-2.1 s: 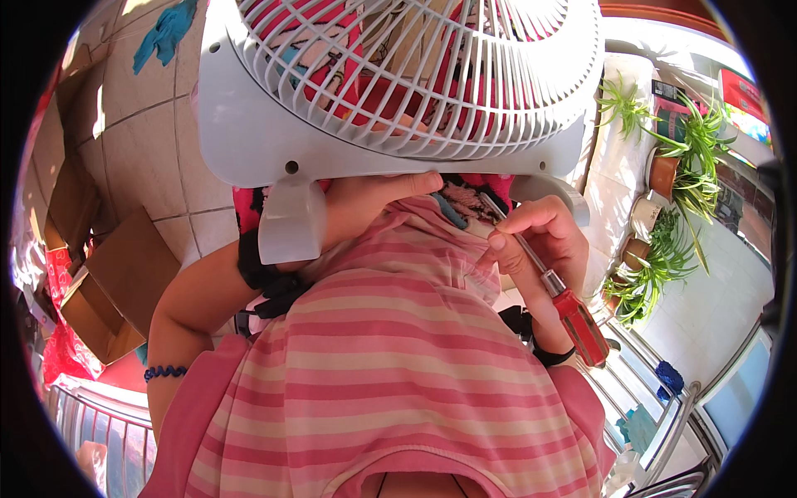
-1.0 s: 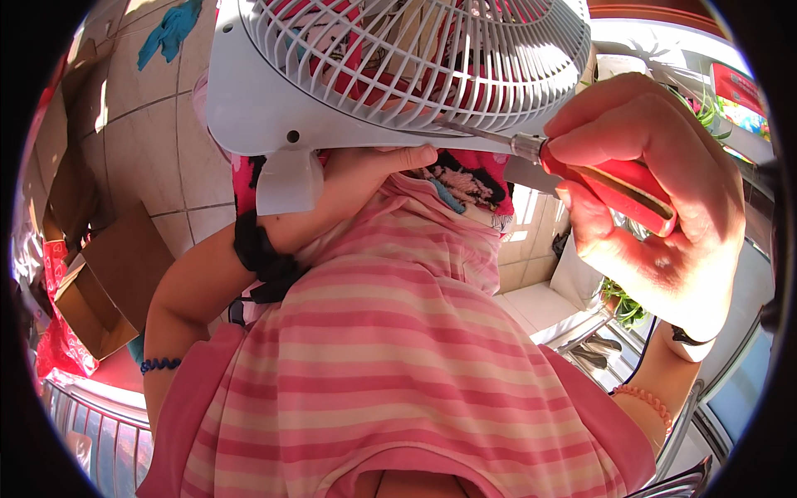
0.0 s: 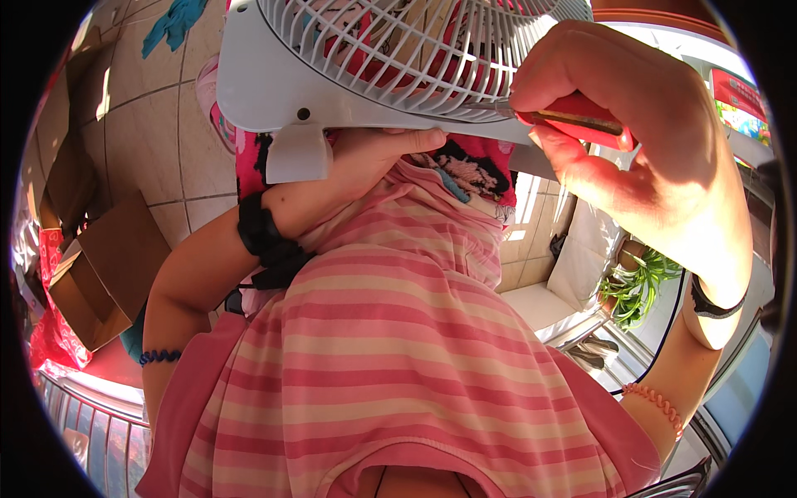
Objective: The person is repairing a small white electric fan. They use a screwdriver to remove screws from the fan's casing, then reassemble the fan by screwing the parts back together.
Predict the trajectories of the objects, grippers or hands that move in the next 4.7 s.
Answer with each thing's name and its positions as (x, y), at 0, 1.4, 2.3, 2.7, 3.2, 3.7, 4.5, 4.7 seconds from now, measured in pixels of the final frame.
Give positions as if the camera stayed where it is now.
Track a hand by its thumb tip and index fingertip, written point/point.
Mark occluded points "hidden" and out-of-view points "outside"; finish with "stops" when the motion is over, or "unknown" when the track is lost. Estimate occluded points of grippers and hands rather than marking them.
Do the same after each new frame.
white fan casing with grille: (392, 56) (395, 58) (400, 52) (393, 51) (393, 49) (390, 51) (385, 33) (359, 23)
red-handled screwdriver: (550, 117) (542, 85) (532, 97) (517, 88) (522, 89) (527, 89) (523, 73) hidden
left hand: (435, 137)/(439, 100) (434, 138)/(430, 117) (424, 145)/(424, 119) (429, 136)/(431, 123) (431, 136)/(432, 119) (428, 136)/(432, 118) (419, 134)/(420, 117) (414, 133)/(417, 114)
right hand: (555, 139)/(548, 116) (566, 129)/(548, 91) (558, 126)/(574, 80) (542, 90)/(530, 55) (530, 127)/(541, 80) (528, 117)/(535, 62) (517, 140)/(511, 80) (522, 137)/(518, 78)

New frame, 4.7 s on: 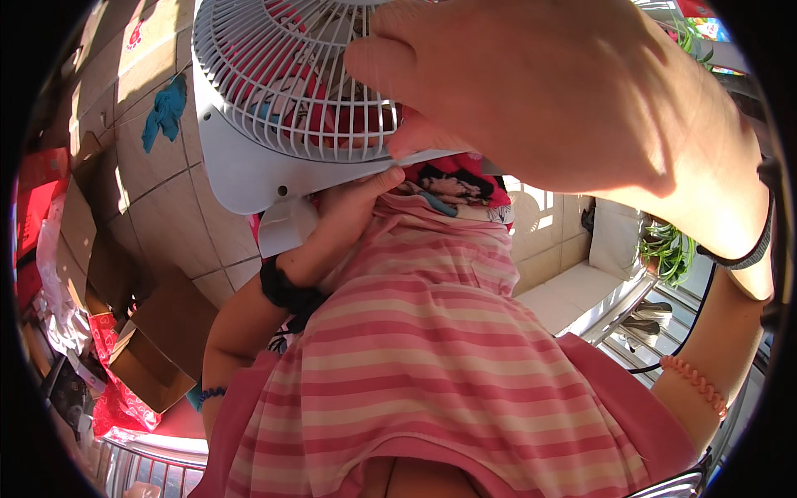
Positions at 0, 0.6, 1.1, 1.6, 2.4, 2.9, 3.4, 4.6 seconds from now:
white fan casing with grille: (311, 87) (300, 82) (312, 85) (323, 87) (327, 86) (318, 87) (335, 88) (329, 89)
right hand: (437, 164)/(411, 117) (446, 155)/(422, 112) (457, 155)/(436, 110) (462, 157)/(446, 115) (464, 157)/(451, 116) (469, 162)/(457, 123) (462, 156)/(453, 118) (453, 155)/(449, 125)

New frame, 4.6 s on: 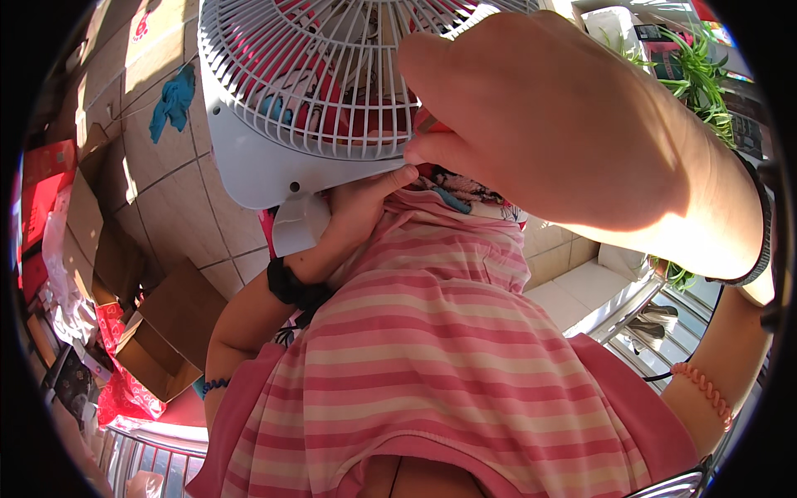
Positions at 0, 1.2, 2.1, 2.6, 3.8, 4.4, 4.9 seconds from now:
white fan casing with grille: (342, 81) (357, 75) (359, 70) (361, 48) (350, 39) (333, 37) (376, 45)
red-handled screwdriver: (426, 122) hidden hidden hidden hidden hidden outside
left hand: (409, 172)/(404, 147) (411, 175)/(412, 156) (411, 168)/(419, 155) (414, 166)/(415, 154) (400, 170)/(407, 152) (399, 174)/(409, 163) (394, 194)/(391, 160)
right hand: (475, 156)/(472, 124) (439, 158)/(470, 130) (416, 134)/(434, 106) (447, 143)/(455, 118) (463, 176)/(464, 152) (456, 216)/(450, 164) outside

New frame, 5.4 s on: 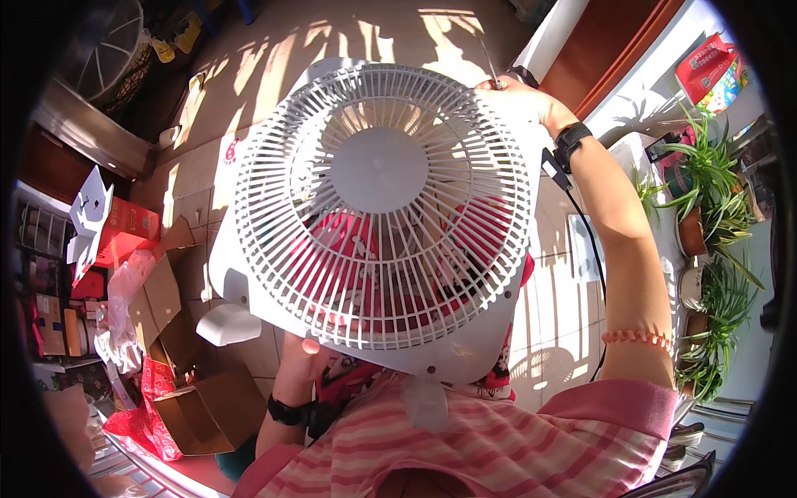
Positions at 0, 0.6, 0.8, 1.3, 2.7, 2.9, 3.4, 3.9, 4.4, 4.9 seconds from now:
white fan casing with grille: (380, 212) (348, 168) (366, 186) (389, 244) (363, 269) (335, 264) (258, 295) (209, 339) (236, 361) (246, 331)
red-handled screwdriver: (496, 80) (521, 294) (494, 314) (523, 334) (499, 367) (538, 290) hidden hidden hidden hidden
teal cloth: (255, 239) (255, 239) (255, 239) (255, 239) (255, 239) (255, 239) (255, 239) (255, 239) (255, 239) (272, 206)
left hand: (306, 350)/(324, 304) (186, 206)/(202, 188) (221, 286)/(250, 238) (236, 235)/(265, 215) (342, 382)/(364, 351) (321, 396)/(336, 364) (266, 423)/(282, 385) (265, 440)/(255, 409) (273, 439)/(268, 413) (281, 417)/(279, 388)
right hand: (470, 94)/(473, 102) (505, 303)/(485, 279) (459, 327)/(449, 305) (521, 325)/(496, 320) (479, 375)/(468, 385) (526, 287)/(528, 296) (481, 255)/(480, 245) (460, 182)/(458, 177) (268, 239)/(265, 234) (270, 180)/(269, 180)

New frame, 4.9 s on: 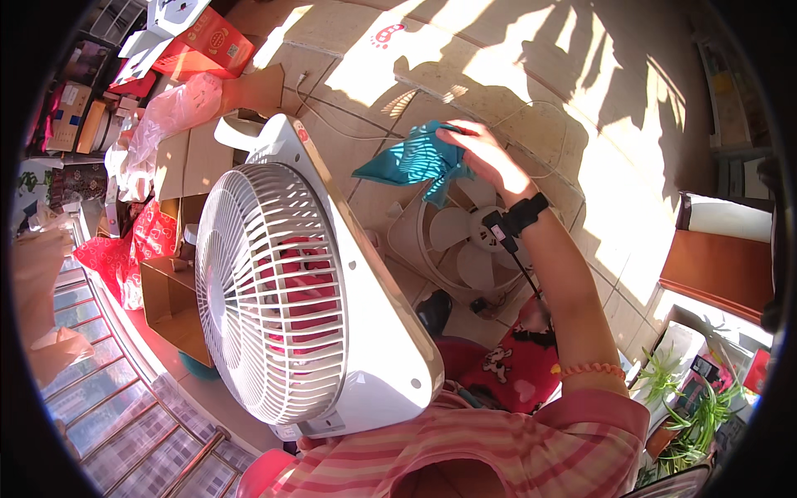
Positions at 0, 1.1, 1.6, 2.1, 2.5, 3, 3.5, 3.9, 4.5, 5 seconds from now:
white fan casing with grille: (299, 293) (483, 347) (480, 360) (476, 365) (475, 368) (475, 368) (476, 374) (471, 370) (467, 382) (465, 375)
teal cloth: (417, 162) (572, 471) (530, 430) (513, 439) (506, 442) (507, 446) (497, 448) (507, 443) (503, 434) (509, 435)
left hand: (303, 421)/(309, 379) (453, 428)/(466, 402) (461, 432)/(475, 416) (463, 434)/(478, 425) (459, 435)/(469, 433) (459, 438)/(468, 432) (459, 445)/(473, 433) (458, 443)/(463, 435) (455, 454)/(456, 452) (442, 452)/(452, 446)
right hand: (439, 133)/(433, 126) (578, 479)/(589, 481) (506, 440)/(509, 434) (488, 439)/(491, 437) (464, 444)/(468, 438) (465, 441)/(466, 435) (474, 448)/(478, 449) (458, 445)/(458, 440) (480, 453)/(483, 453) (507, 451)/(509, 449)

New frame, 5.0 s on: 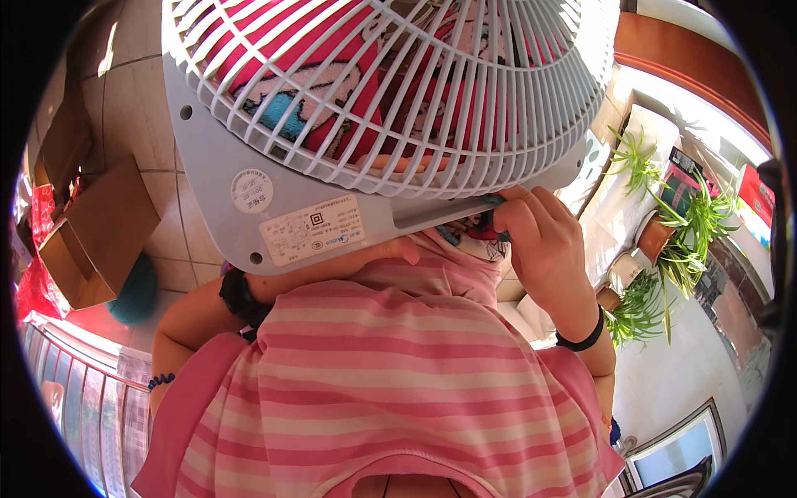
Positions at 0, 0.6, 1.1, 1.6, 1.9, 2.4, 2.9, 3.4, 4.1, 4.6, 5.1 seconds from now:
white fan casing with grille: (380, 106) (379, 99) (386, 73) (394, 31) (377, 17) (357, 5) outside outside (379, 35) (363, 68) (366, 67)
teal cloth: (493, 204) (495, 210) (535, 217) (566, 224) (549, 209) (528, 185) (528, 185) (528, 185) hidden hidden hidden
left hand: (395, 256)/(408, 242) (399, 250)/(410, 196) (407, 246)/(398, 163) (390, 218)/(378, 140) (351, 172)/(338, 104) (332, 102)/(308, 56) (333, 62)/(297, 38) (320, 128)/(294, 80) (409, 213)/(400, 146) (432, 226)/(446, 183) (431, 227)/(444, 182)
right hand: (505, 227)/(508, 218) (448, 257)/(460, 246) (491, 221)/(489, 214) (621, 266)/(616, 262) (576, 209)/(571, 202) (534, 85)/(535, 86) (551, 44)/(553, 48) (531, 79)/(529, 78) (489, 192)/(501, 183) (462, 181)/(472, 172) (454, 188)/(462, 176)

